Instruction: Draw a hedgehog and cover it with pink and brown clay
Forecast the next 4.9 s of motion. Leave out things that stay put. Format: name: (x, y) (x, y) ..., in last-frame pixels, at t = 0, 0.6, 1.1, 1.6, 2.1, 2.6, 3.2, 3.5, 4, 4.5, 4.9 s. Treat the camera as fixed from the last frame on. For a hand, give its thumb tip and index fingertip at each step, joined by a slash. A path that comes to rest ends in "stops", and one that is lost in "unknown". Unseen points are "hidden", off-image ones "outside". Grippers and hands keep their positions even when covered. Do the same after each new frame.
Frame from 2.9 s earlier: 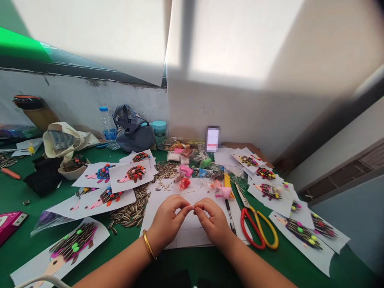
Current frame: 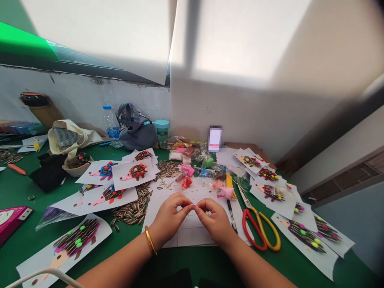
small piece of pink clay: (193, 206) (194, 206) (194, 207) (194, 206) (193, 205) (195, 208) (195, 209) (192, 214) (193, 211) stops
left hand: (195, 205)/(193, 208) (196, 206)/(192, 210) (197, 207)/(192, 212) (197, 208)/(196, 206) (195, 205)/(191, 213) (196, 210)/(193, 210) (186, 214)/(188, 209) (186, 218)/(188, 213) (184, 223)/(195, 215) (185, 224)/(195, 215) (185, 226)/(195, 215)
right hand: (195, 207)/(196, 212) (195, 206)/(196, 211) (197, 206)/(196, 210) (195, 205)/(195, 211) (197, 206)/(194, 205) (196, 205)/(197, 208) (197, 207)/(194, 205) (195, 211)/(190, 212) (200, 206)/(193, 205) stops

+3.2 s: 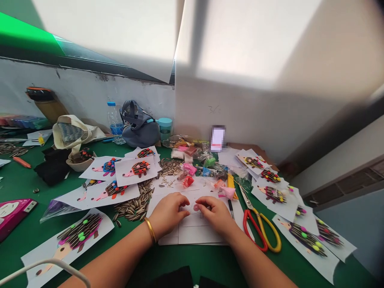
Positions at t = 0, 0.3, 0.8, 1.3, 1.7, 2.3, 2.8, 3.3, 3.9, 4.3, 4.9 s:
left hand: (188, 212)/(189, 207) (187, 216)/(189, 211) (185, 221)/(196, 214) (186, 222)/(196, 213) (186, 224)/(196, 213) (187, 225)/(196, 212) (188, 224)/(194, 208) (187, 223)/(191, 211) (186, 223)/(190, 210) stops
right hand: (198, 205)/(195, 203) (196, 209)/(191, 210) (201, 205)/(194, 203) (201, 210)/(192, 206) (202, 209)/(192, 203) (206, 210)/(195, 209) (206, 216)/(193, 209) (205, 217)/(192, 208) stops

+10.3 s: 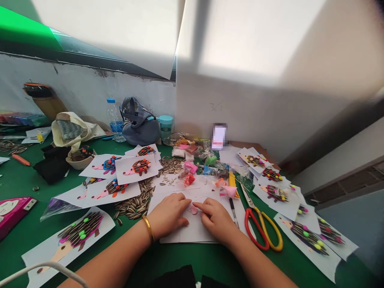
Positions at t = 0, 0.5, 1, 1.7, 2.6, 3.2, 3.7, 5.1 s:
right hand: (204, 214)/(192, 206) (204, 213)/(192, 204) (204, 213)/(192, 206) (213, 206)/(207, 205) (214, 193)/(211, 194) (206, 187)/(203, 187) (215, 185)/(207, 181) (201, 192)/(202, 193)

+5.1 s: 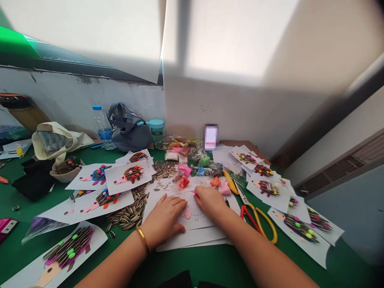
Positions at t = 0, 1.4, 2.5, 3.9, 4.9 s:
pink sculpting tool: (195, 194) (200, 208) (200, 213) (208, 192) (202, 200)
left hand: (185, 230)/(190, 205) (193, 205)/(190, 214) (194, 207)/(192, 216) (185, 201)/(187, 200) (187, 225)/(190, 205)
right hand: (197, 195)/(198, 195) (190, 210)/(188, 210) (191, 212)/(186, 215) (204, 192)/(203, 195) (202, 203)/(197, 200)

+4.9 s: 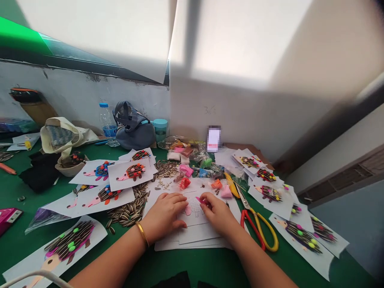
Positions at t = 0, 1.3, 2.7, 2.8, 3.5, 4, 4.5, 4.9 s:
pink sculpting tool: (202, 202) (210, 207) (205, 185) (205, 188) (205, 212) (207, 214) stops
left hand: (187, 226)/(191, 205) (189, 234)/(192, 206) (188, 232)/(192, 205) (188, 232)/(192, 206) (188, 233)/(192, 211) stops
right hand: (202, 204)/(198, 201) (205, 204)/(200, 197) (209, 187)/(200, 183) (209, 185)/(201, 180) (198, 212)/(193, 212) (200, 211)/(195, 213) stops

